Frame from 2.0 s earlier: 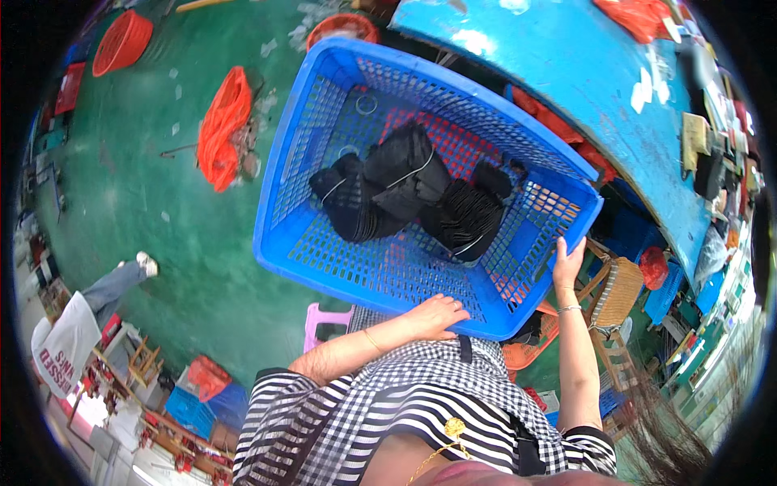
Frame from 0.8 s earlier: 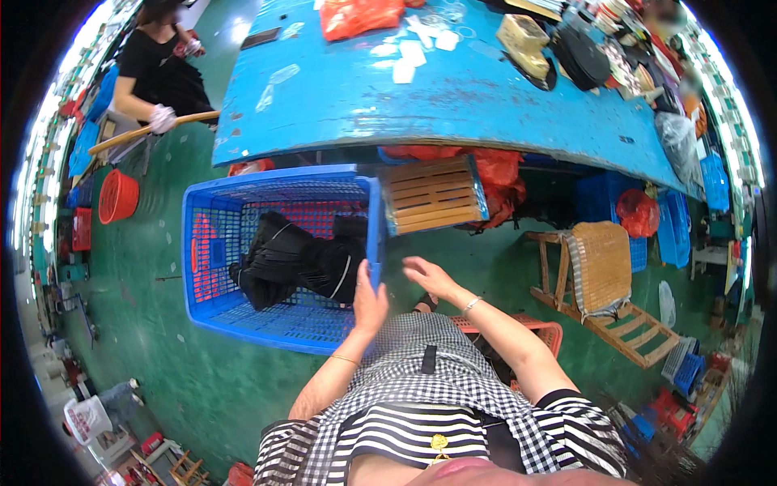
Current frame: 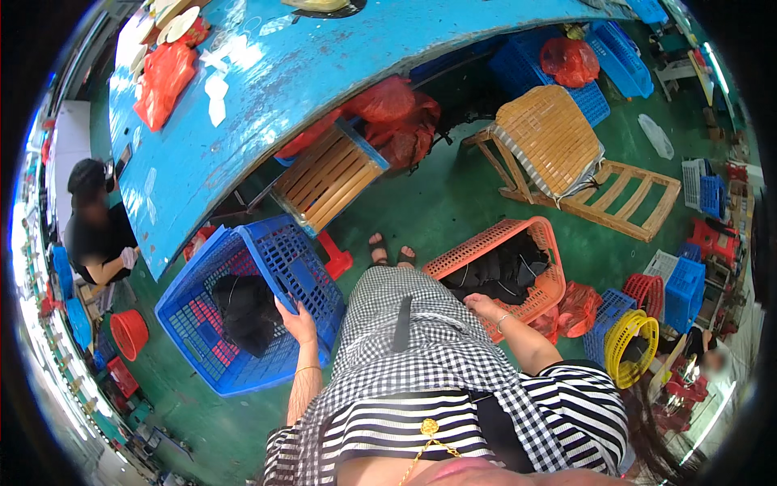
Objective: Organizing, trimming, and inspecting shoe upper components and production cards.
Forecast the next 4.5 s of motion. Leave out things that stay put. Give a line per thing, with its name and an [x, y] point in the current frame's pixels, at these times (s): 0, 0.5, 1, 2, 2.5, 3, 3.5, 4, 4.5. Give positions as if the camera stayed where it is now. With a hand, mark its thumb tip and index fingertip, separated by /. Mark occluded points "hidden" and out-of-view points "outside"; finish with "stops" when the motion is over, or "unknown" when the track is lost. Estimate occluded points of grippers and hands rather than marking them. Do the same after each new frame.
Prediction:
orange plastic basket: [500, 273] [530, 236] stops
bundle of black straps: [467, 112] [467, 112] [467, 112] [467, 112] [467, 112] [469, 116] [469, 114] [483, 103] [449, 120]
left hand: [299, 302]/[276, 292] [300, 304]/[289, 300] [300, 310]/[290, 306] [460, 117]/[461, 112] [446, 133]/[444, 126] [456, 125]/[449, 107] [452, 125]/[451, 123] [476, 120]/[479, 120] [467, 61]/[454, 64]
right hand: [467, 303]/[464, 303] [490, 229]/[486, 228] [488, 215]/[484, 215] [556, 128]/[557, 122] [560, 106]/[563, 98] [591, 138]/[593, 136] [564, 103]/[565, 95] [560, 106]/[563, 96] [453, 141]/[438, 133]

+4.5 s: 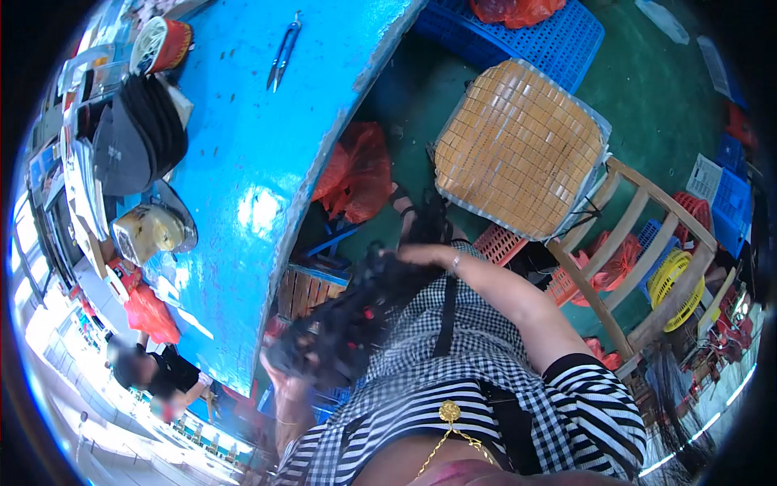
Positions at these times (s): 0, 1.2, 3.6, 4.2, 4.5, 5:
bundle of black straps: [352, 316] [104, 246] [252, 207] [260, 212] [259, 209] [270, 210]
right hand: [388, 255]/[372, 244] [387, 198]/[360, 141] outside outside outside outside

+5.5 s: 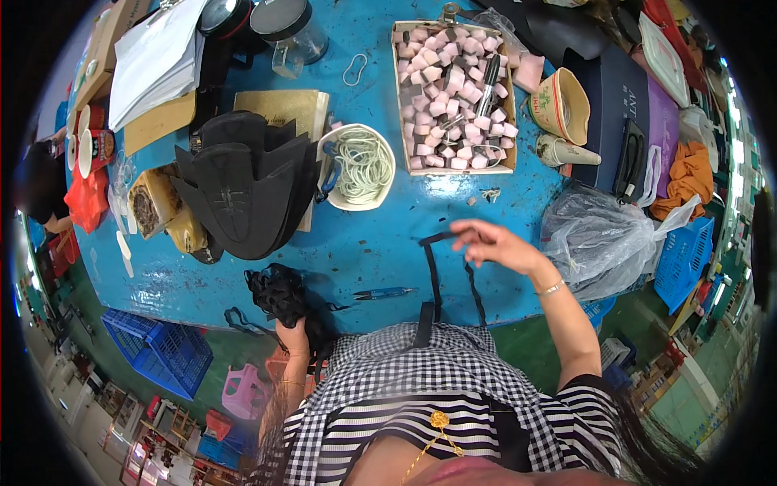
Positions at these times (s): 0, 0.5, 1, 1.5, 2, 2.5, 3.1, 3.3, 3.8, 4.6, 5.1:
bundle of black straps: [285, 301] [283, 301] [279, 305] [283, 303] [287, 302] [288, 308] [292, 308] [290, 309] [292, 308] [283, 297] [260, 306]
knotted rubber band: [490, 194] [492, 196] [499, 188] [479, 214] hidden hidden hidden hidden hidden hidden hidden
red paper cup of rubber bands: [356, 168] [356, 168] [356, 168] [356, 168] [354, 172] [373, 206] [370, 188] stops
small pink sponge cube: [336, 124] [336, 124] [336, 124] [336, 124] [336, 124] [336, 124] [339, 120] [404, 51] hidden hidden hidden
left hand: [303, 315]/[290, 306] [300, 314]/[288, 305] [297, 316]/[288, 310] [298, 315]/[285, 311] [306, 318]/[293, 317] [309, 322]/[297, 322] [315, 324]/[301, 324] [313, 326]/[303, 324] [315, 324]/[304, 322] [303, 317]/[290, 313] [277, 315]/[268, 306]
right hand: [474, 241]/[456, 225] [498, 205]/[501, 194] [499, 200]/[496, 196] [490, 218]/[490, 216] [360, 158]/[341, 133] [394, 180]/[372, 169] [346, 124]/[340, 114] [409, 67]/[410, 48] [272, 176]/[267, 110] [484, 362]/[486, 362] [422, 364]/[423, 363]

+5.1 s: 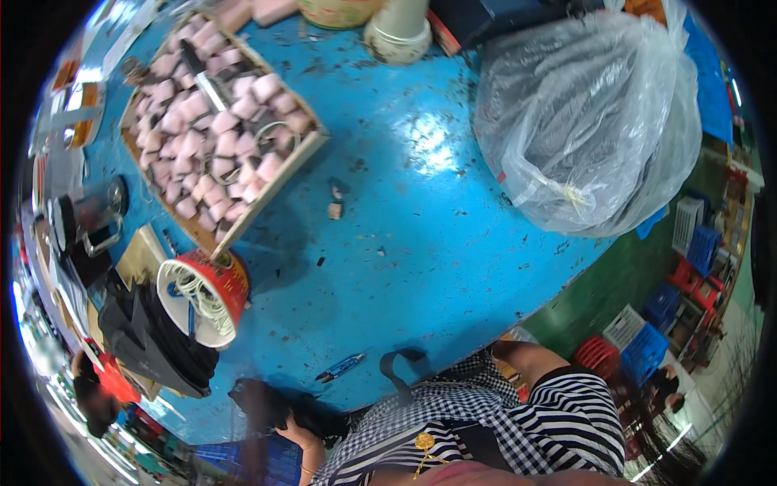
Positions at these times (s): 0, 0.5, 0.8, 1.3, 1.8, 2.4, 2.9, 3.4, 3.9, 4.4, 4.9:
wooden chair with bamboo seat mat: [512, 358] hidden hidden hidden hidden hidden hidden hidden hidden hidden [484, 306]
bundle of black straps: [270, 407] [267, 409] [267, 414] [271, 404] [257, 400] [248, 397] [248, 396] [250, 398] [247, 393] [249, 405] [245, 406]
clear plastic bag of dark pieces: [585, 122] [585, 122] [585, 122] [585, 122] [585, 122] [592, 115] [581, 104] [553, 217] [521, 293] [496, 239] hidden
left hand: [288, 409]/[280, 402] [281, 416]/[270, 409] [283, 420]/[274, 414] [286, 406]/[279, 400] [270, 403]/[266, 395] [259, 400]/[249, 395] [261, 403]/[248, 400] [257, 400]/[246, 396] [255, 395]/[242, 392] [260, 404]/[249, 402] [258, 405]/[248, 403]
right hand: [486, 365]/[489, 361] [443, 354]/[444, 349] [434, 342]/[435, 337] [457, 306]/[456, 297] [500, 384]/[482, 376] [609, 163]/[604, 135] [679, 74]/[665, 46] unknown

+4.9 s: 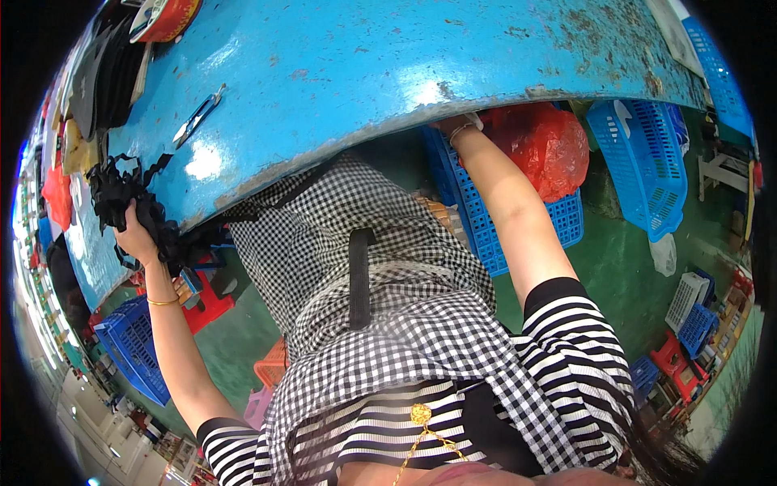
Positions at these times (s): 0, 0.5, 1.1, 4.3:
bundle of black straps: [121, 198] [120, 198] [123, 196] [269, 284]
left hand: [130, 201]/[128, 204] [129, 201]/[127, 202] [131, 200]/[130, 200] [274, 296]/[258, 311]
right hand: [429, 83]/[418, 75] [416, 81]/[407, 76] [339, 144]/[336, 138] [409, 124]/[403, 123]

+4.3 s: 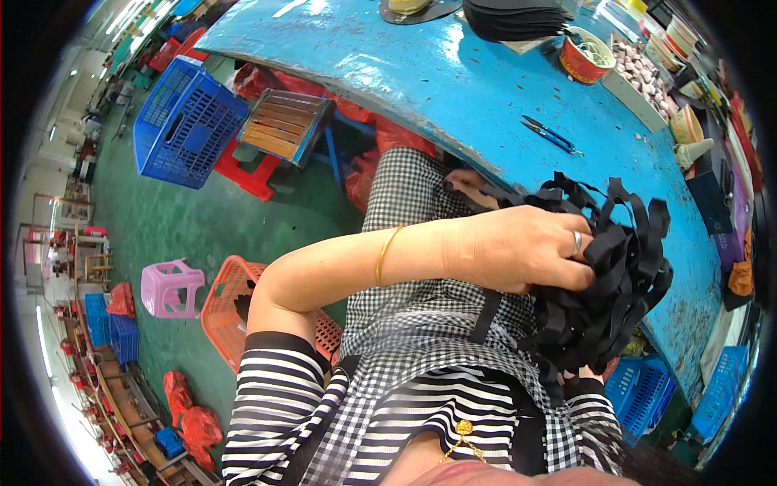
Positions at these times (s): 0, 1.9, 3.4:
bundle of black straps: [595, 279] [508, 265] [448, 255]
left hand: [535, 282]/[565, 282] [476, 283]/[481, 226] [512, 281]/[510, 292]
right hand: [554, 265]/[549, 260] [642, 462]/[652, 444] [564, 301]/[552, 290]

